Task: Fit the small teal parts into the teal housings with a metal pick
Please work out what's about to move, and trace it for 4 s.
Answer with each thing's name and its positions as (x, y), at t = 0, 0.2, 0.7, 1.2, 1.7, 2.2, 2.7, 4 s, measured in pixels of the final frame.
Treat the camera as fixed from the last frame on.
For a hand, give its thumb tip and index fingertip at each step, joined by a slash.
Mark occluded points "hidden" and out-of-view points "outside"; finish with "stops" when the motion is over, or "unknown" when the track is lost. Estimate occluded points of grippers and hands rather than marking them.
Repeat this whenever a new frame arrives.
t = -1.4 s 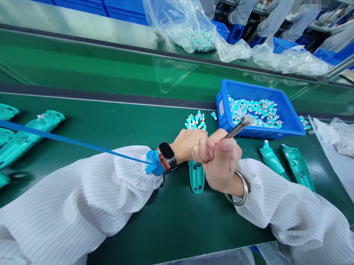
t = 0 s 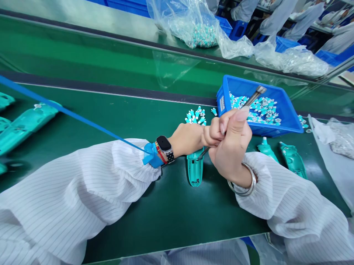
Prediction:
metal pick: (232, 123) (232, 125) (239, 125) (229, 152) (225, 156) (230, 162) (234, 144) (227, 146)
teal plastic housing: (195, 163) (195, 165) (196, 165) (197, 162) (197, 162) (197, 161) (187, 160) (187, 176)
left hand: (208, 139)/(201, 142) (209, 142)/(201, 143) (205, 138)/(201, 141) (205, 136)/(200, 139) (205, 134)/(201, 139) (204, 134)/(200, 140) (203, 138)/(197, 135) (220, 204)/(200, 198)
right hand: (245, 107)/(225, 134) (242, 111)/(223, 138) (257, 103)/(235, 135) (241, 138)/(225, 165) (239, 144)/(222, 170) (238, 162)/(220, 181) (246, 128)/(226, 155) (207, 183)/(207, 171)

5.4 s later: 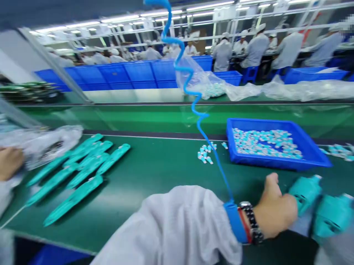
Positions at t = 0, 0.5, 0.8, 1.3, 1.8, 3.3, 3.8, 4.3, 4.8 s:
metal pick: hidden hidden hidden (252, 156) (233, 158) (239, 160) (240, 162) (244, 164) (246, 165)
teal plastic housing: (75, 199) (71, 202) (85, 208) (209, 189) (222, 193) (222, 195) stops

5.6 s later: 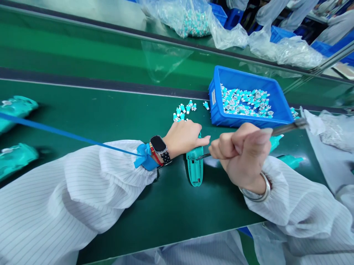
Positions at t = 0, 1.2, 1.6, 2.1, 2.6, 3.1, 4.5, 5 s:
metal pick: (253, 139) (240, 141) (243, 146) (246, 148) (244, 149) (239, 127) (233, 128) (211, 122)
right hand: (269, 130)/(247, 156) (243, 134)/(225, 155) (238, 146)/(224, 139) (236, 148)/(225, 140) (223, 152)/(205, 141) (238, 120)/(223, 126) (233, 104)/(226, 141) (206, 97)/(200, 126)

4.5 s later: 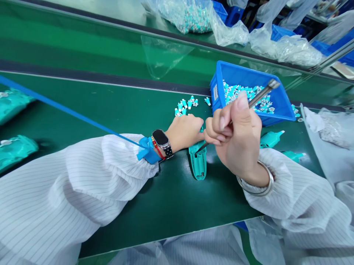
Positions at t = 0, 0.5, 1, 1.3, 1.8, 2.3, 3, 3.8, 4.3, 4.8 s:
metal pick: (238, 118) (215, 113) (225, 137) (258, 108) (245, 118) (255, 147) (287, 117) (264, 168) (269, 178) (253, 155)
right hand: (239, 92)/(230, 132) (211, 87)/(204, 117) (206, 141)/(195, 155) (264, 89)/(236, 126) (246, 104)/(227, 131) (237, 147)/(217, 159) (295, 96)/(263, 142) (301, 168)/(260, 181) (298, 195)/(259, 192) (272, 139)/(245, 170)

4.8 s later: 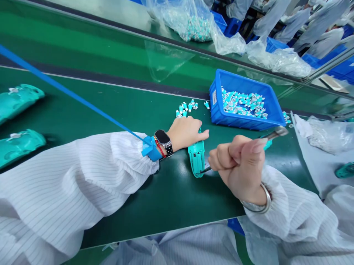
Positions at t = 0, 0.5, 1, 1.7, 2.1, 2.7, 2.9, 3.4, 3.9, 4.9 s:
metal pick: (244, 151) (241, 159) (239, 158) (232, 123) (216, 117) (232, 132) (237, 145) (231, 108) (186, 111) (219, 134)
left hand: (208, 131)/(196, 132) (209, 131)/(195, 132) (207, 131)/(193, 133) (204, 134)/(192, 135) (204, 135)/(192, 136) (200, 131)/(191, 137) (201, 128)/(191, 137) (200, 128)/(190, 135) (190, 136)/(183, 140) (213, 184)/(193, 181)
right hand: (258, 137)/(238, 165) (254, 157)/(235, 174) (256, 149)/(237, 170) (265, 96)/(232, 128) (217, 92)/(208, 118) (228, 133)/(216, 150) (226, 148)/(215, 162) (224, 110)/(225, 117) (181, 122)/(184, 121) (207, 167)/(208, 161)

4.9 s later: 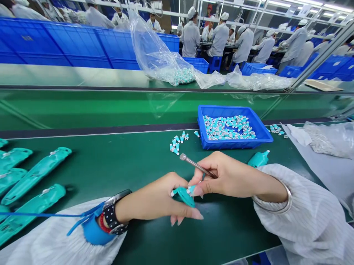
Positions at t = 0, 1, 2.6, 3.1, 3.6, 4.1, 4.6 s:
metal pick: (200, 168) outside (215, 141) (194, 162) (189, 163) (188, 161) (199, 159)
teal plastic housing: (184, 197) (220, 169) (277, 164) stops
teal plastic housing: (28, 213) hidden (157, 192) (162, 192) (168, 191) (174, 190) (176, 190)
small teal and white part: (191, 190) (231, 152) hidden hidden hidden hidden hidden
left hand: (204, 220)/(187, 218) (236, 168)/(229, 167) (173, 169)/(172, 163) unknown
right hand: (190, 203)/(195, 196) (340, 103)/(325, 87) (235, 106)/(222, 154) (195, 157)/(202, 175) (190, 148)/(198, 176) (182, 159)/(195, 176) (199, 144)/(210, 170)

